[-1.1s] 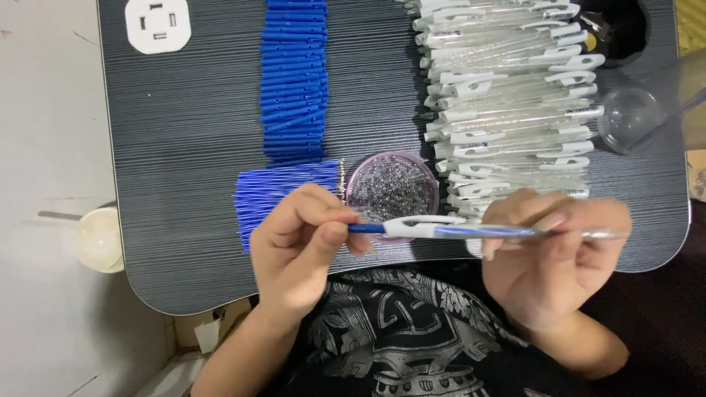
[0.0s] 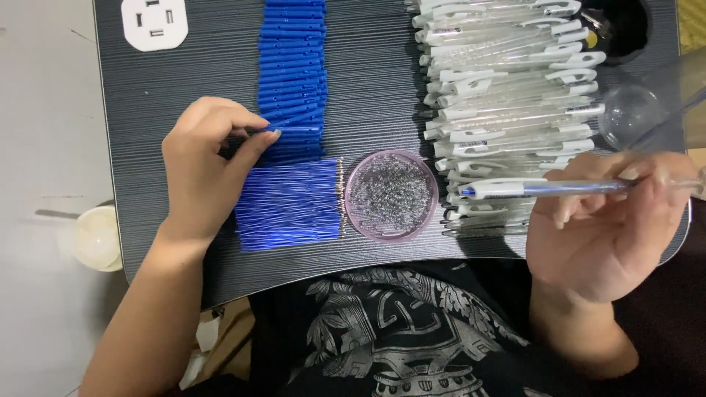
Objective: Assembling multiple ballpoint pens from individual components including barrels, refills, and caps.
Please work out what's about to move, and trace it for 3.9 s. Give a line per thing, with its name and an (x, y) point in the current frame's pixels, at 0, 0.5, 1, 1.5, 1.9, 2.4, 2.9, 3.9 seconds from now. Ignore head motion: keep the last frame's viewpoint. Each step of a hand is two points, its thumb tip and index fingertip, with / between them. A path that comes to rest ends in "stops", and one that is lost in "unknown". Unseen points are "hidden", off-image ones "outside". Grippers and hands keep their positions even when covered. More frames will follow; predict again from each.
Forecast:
clear pen barrel with white clip: (579, 189) (487, 223) (497, 217) (488, 206) (495, 207) (479, 280) (461, 277) (498, 227)
blue ink refill: (552, 189) (463, 225) (381, 233) (308, 241) (296, 247) (371, 271) (381, 262) (290, 254)
left hand: (274, 131)/(265, 127) (367, 241)/(364, 213) (328, 209)/(335, 209) (313, 204)/(316, 199) (270, 206)/(262, 205) (362, 284)/(375, 283) (362, 272)/(374, 263) (299, 255)/(304, 256)
right hand: (649, 181)/(638, 184) (530, 219)/(519, 221) (512, 226)/(509, 219) (498, 208)/(500, 203) (510, 209)/(510, 204) (443, 297)/(438, 272) (422, 273)/(424, 270) (458, 208)/(457, 186)

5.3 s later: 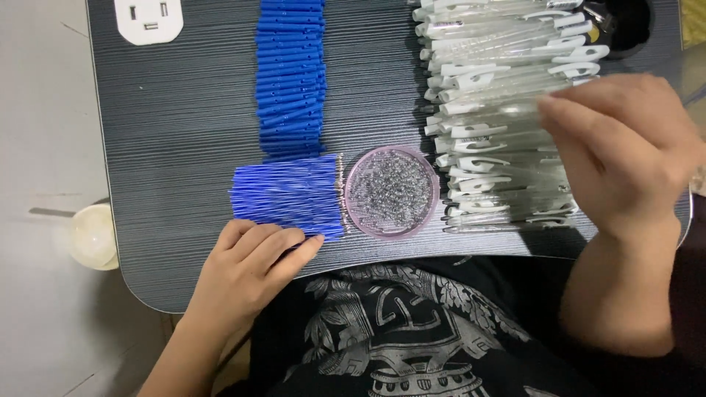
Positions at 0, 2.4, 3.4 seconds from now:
clear pen barrel with white clip: hidden (485, 256) (488, 218)
blue pen plunger cap: hidden (422, 251) (265, 188)
left hand: (292, 237)/(318, 241) (380, 283)/(380, 255) (275, 197)/(267, 186)
right hand: (548, 99)/(545, 108) (473, 262)/(454, 239) (504, 203)/(459, 194)

